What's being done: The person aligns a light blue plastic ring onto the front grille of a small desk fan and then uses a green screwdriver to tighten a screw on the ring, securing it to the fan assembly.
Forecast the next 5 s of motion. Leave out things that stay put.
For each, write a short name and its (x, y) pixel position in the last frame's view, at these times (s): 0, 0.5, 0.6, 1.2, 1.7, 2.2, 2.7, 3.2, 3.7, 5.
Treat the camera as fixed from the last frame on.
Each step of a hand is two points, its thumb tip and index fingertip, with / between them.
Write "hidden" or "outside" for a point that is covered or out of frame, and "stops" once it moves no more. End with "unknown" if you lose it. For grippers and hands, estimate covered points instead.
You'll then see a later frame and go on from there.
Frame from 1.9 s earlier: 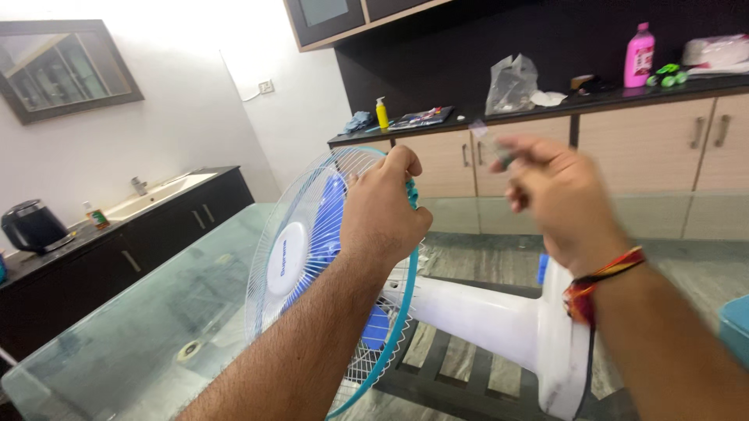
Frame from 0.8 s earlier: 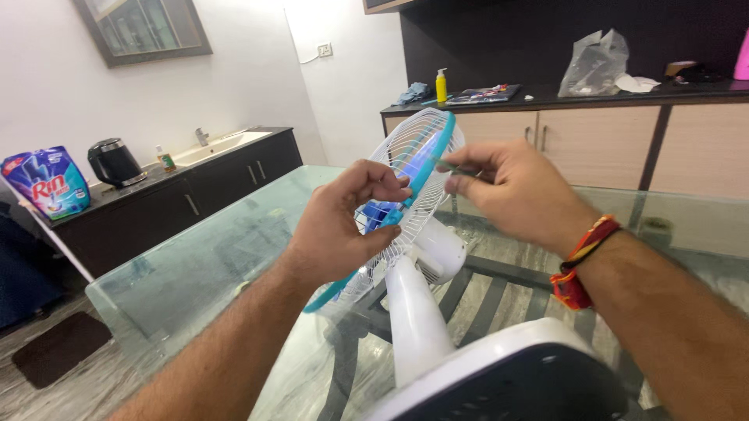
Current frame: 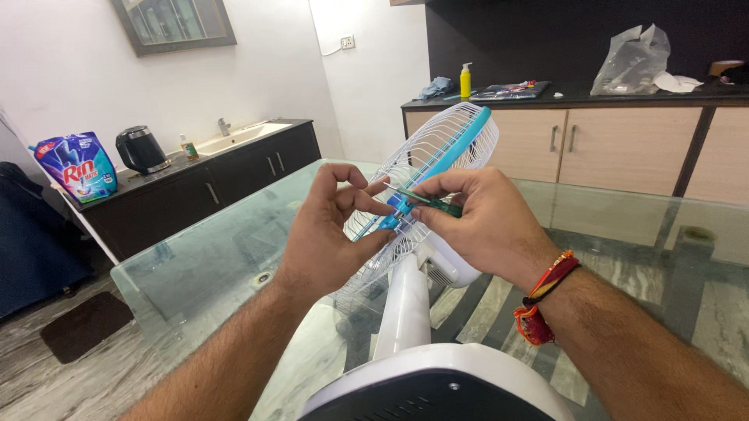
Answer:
white and blue desk fan: (412, 246) (420, 239) (421, 240) (445, 217) (453, 232) (455, 237) (474, 242) (486, 248) stops
green screwdriver: (433, 202) (463, 201) (472, 198) (459, 213) (538, 209) (527, 149) (571, 144) (578, 157) (564, 169) (546, 166)
left hand: (391, 235)/(370, 188) (408, 227)/(393, 187) (411, 223)/(402, 186) (449, 194)/(431, 158) (427, 246)/(418, 149) (369, 212)/(376, 198) (386, 234)/(375, 230) (513, 146)/(511, 109) (517, 147)/(517, 123) (522, 154)/(519, 128)
right hand: (415, 218)/(413, 200) (454, 204)/(456, 223) (472, 204)/(470, 222) (452, 225)/(456, 214) (526, 216)/(532, 217) (496, 145)/(509, 161) (518, 169)/(543, 161) (581, 154)/(560, 180) (555, 164)/(547, 148) (545, 169)/(538, 168)

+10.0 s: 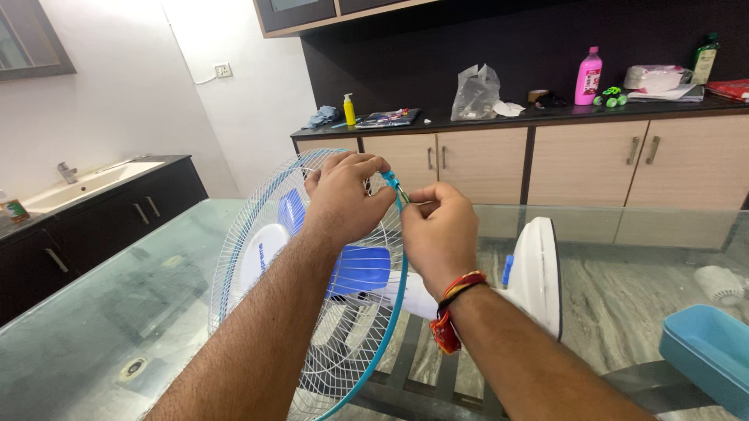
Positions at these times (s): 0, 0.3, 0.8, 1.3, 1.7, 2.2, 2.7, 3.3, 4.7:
green screwdriver: (407, 202) (407, 202) (412, 208) (410, 212) (412, 208) (412, 211) (413, 209) (416, 211) (469, 243)
left hand: (388, 194)/(384, 175) (389, 193)/(384, 175) (394, 190)/(384, 176) (389, 193)/(382, 181) (390, 192)/(385, 177) (390, 193)/(384, 175) (390, 190)/(384, 177) (390, 196)/(385, 178) (329, 302)/(299, 257)
right hand: (410, 207)/(410, 202) (408, 206)/(409, 204) (412, 200)/(416, 203) (408, 212)/(406, 206) (414, 203)/(413, 200) (409, 216)/(405, 204) (414, 202)/(412, 205) (417, 197)/(412, 206) (458, 248)/(458, 253)

